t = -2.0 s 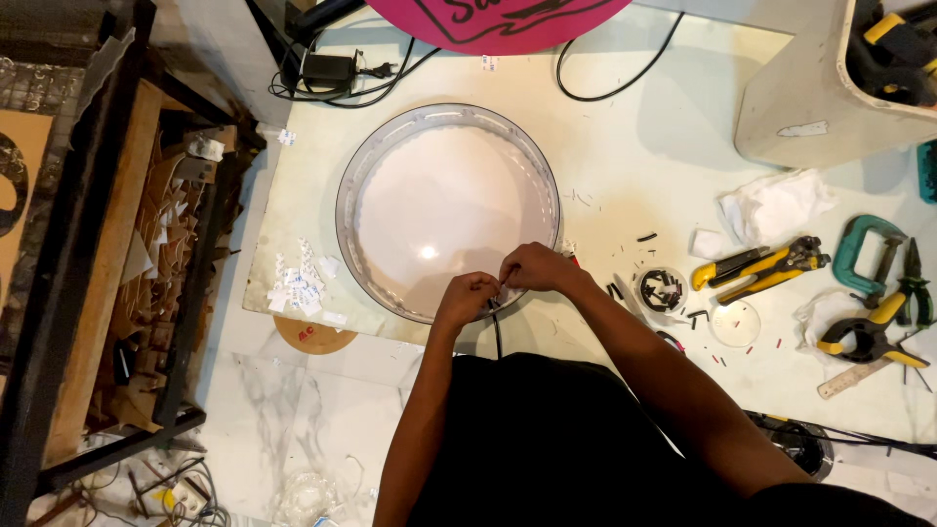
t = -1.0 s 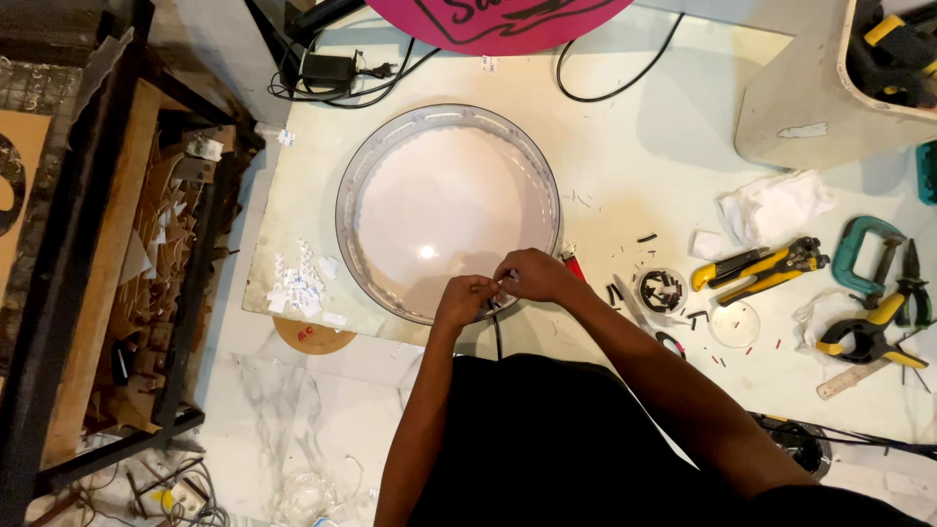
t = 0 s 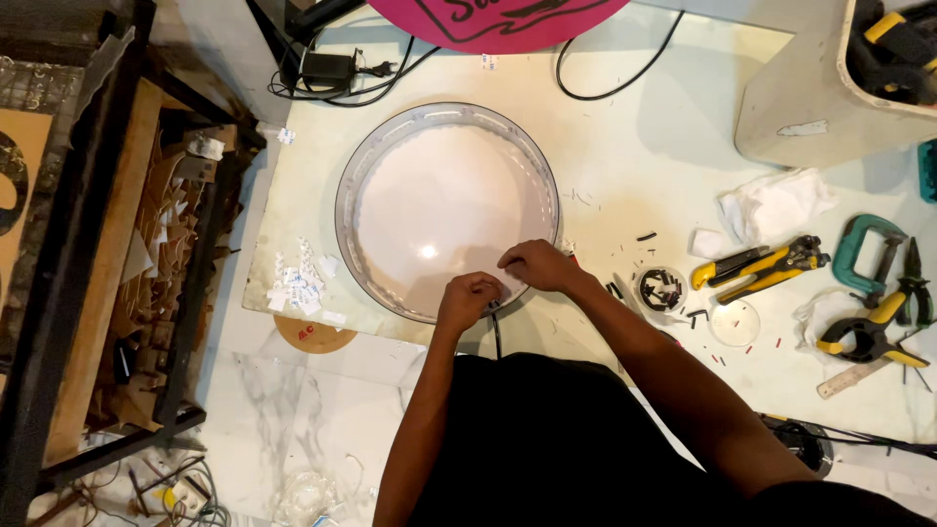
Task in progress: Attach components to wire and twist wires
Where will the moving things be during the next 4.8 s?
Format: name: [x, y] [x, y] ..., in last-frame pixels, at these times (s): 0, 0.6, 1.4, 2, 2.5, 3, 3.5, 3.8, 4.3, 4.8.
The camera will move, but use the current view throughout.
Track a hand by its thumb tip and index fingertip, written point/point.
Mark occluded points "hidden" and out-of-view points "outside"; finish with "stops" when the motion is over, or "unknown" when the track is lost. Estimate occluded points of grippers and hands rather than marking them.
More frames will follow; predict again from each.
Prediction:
right hand: [509, 269]/[504, 270] [508, 281]/[505, 277] [507, 283]/[504, 278] [504, 283]/[504, 281] [511, 266]/[503, 279] [502, 286]/[508, 284] [503, 277]/[511, 280] [505, 289]/[505, 284] [502, 283]/[508, 285] [503, 271]/[513, 279]

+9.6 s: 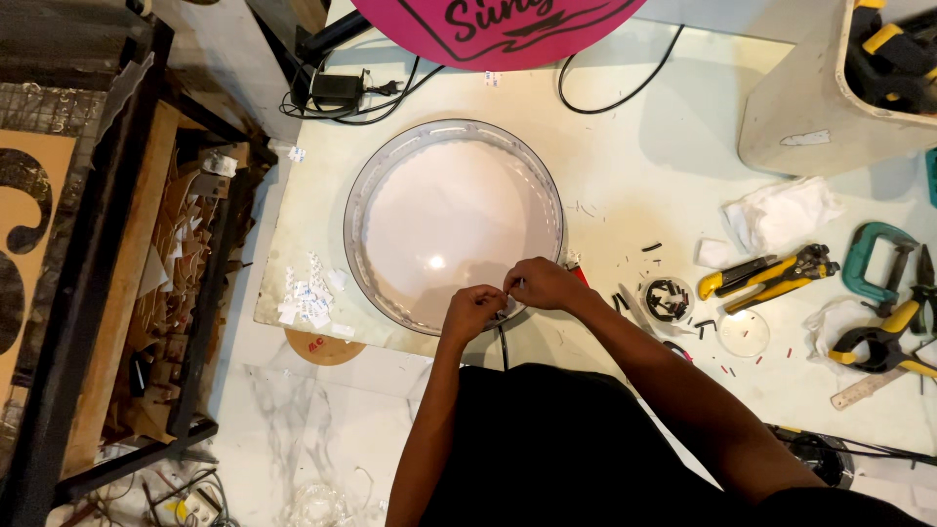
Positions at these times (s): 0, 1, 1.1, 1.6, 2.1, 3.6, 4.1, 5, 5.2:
thin wires with black sleeves: [505, 300] [502, 301] [503, 301] [492, 307] stops
left hand: [505, 299]/[505, 299] [500, 309]/[503, 295] [499, 311]/[503, 294] [471, 291]/[485, 283] [460, 293]/[469, 281] [488, 295]/[484, 305] [485, 305]/[485, 302] [485, 304]/[490, 301] [486, 304]/[493, 295]
right hand: [512, 292]/[511, 293] [509, 302]/[513, 303] [509, 301]/[517, 304] [505, 307]/[505, 305] [495, 316]/[492, 311] stops

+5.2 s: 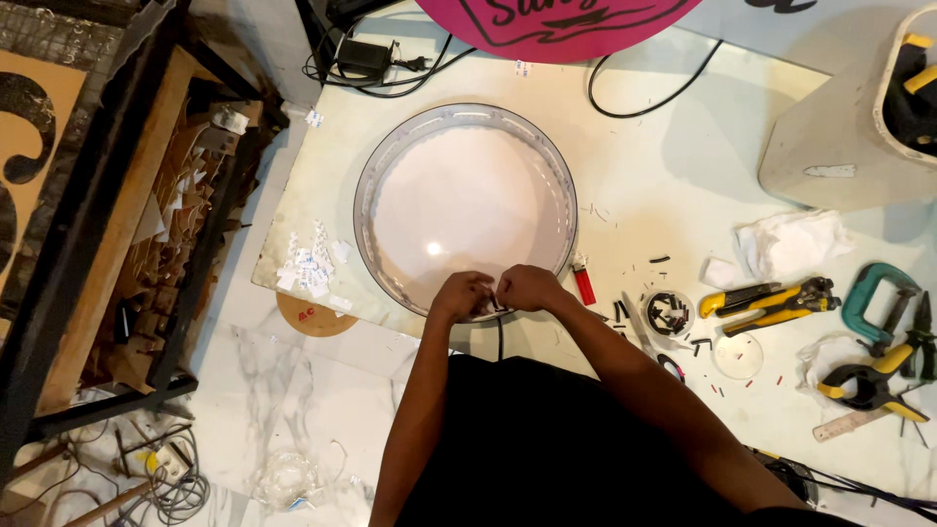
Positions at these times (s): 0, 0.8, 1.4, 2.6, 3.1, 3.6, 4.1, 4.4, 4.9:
right hand: [496, 301]/[500, 299] [503, 296]/[500, 299] [503, 299]/[503, 300] [500, 294]/[501, 303] [503, 294]/[510, 297] [501, 287]/[505, 301] [497, 291]/[507, 298] [504, 288]/[511, 295] [517, 299]/[517, 294]

